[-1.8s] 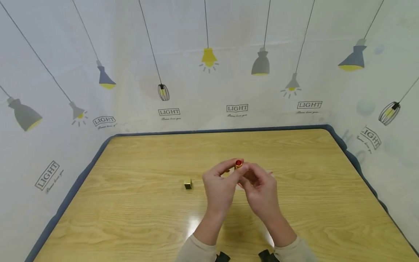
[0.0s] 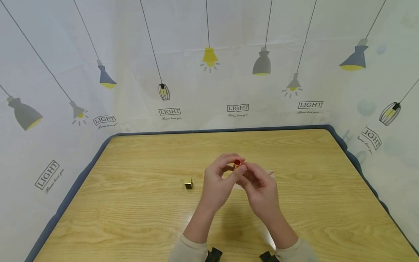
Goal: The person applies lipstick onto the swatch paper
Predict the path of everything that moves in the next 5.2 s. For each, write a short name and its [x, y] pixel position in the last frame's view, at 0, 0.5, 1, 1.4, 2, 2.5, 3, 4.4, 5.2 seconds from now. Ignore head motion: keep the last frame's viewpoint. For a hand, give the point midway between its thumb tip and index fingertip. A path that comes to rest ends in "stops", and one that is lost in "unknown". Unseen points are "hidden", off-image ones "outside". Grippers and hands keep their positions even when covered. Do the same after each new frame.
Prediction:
gold lipstick tube with red tip: [238, 164] [236, 167] [237, 166] [237, 165] [246, 162] [250, 160] [252, 159] [252, 160] [255, 157]
square gold lipstick cap: [189, 184] [189, 184] [189, 184] [189, 184] [189, 184] [189, 184] [189, 184] [187, 174] [195, 158]
left hand: [244, 162] [241, 164] [242, 163] [243, 162] [232, 155] [209, 154] [195, 170] [192, 170] [198, 158]
right hand: [236, 169] [236, 171] [235, 171] [236, 169] [243, 164] [247, 161] [249, 161] [250, 162] [254, 157]

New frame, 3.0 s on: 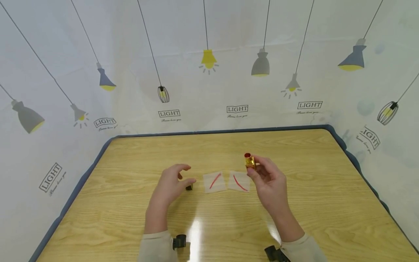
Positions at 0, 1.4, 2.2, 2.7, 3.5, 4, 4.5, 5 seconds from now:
gold lipstick tube with red tip: [250, 161] [251, 161] [253, 159] [246, 161] [241, 164] stops
square gold lipstick cap: [189, 187] [186, 176] [194, 161] [208, 162] [216, 165] [220, 164] [224, 165] [225, 165]
left hand: [195, 171] [192, 171] [197, 160] [209, 161] [218, 163] [221, 162] [225, 162] [227, 163]

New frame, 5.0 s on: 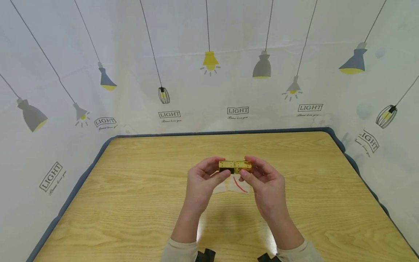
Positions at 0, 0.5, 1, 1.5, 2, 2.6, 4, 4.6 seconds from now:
square gold lipstick cap: [227, 167] [227, 166] [229, 169] [229, 171] [230, 170] [230, 170] [235, 168] [259, 157]
left hand: [228, 164] [227, 164] [223, 161] [226, 163] [225, 163] [224, 163] [230, 162] [256, 155]
right hand: [241, 163] [245, 160] [249, 161] [250, 164] [250, 165] [250, 164] [242, 168] [259, 162]

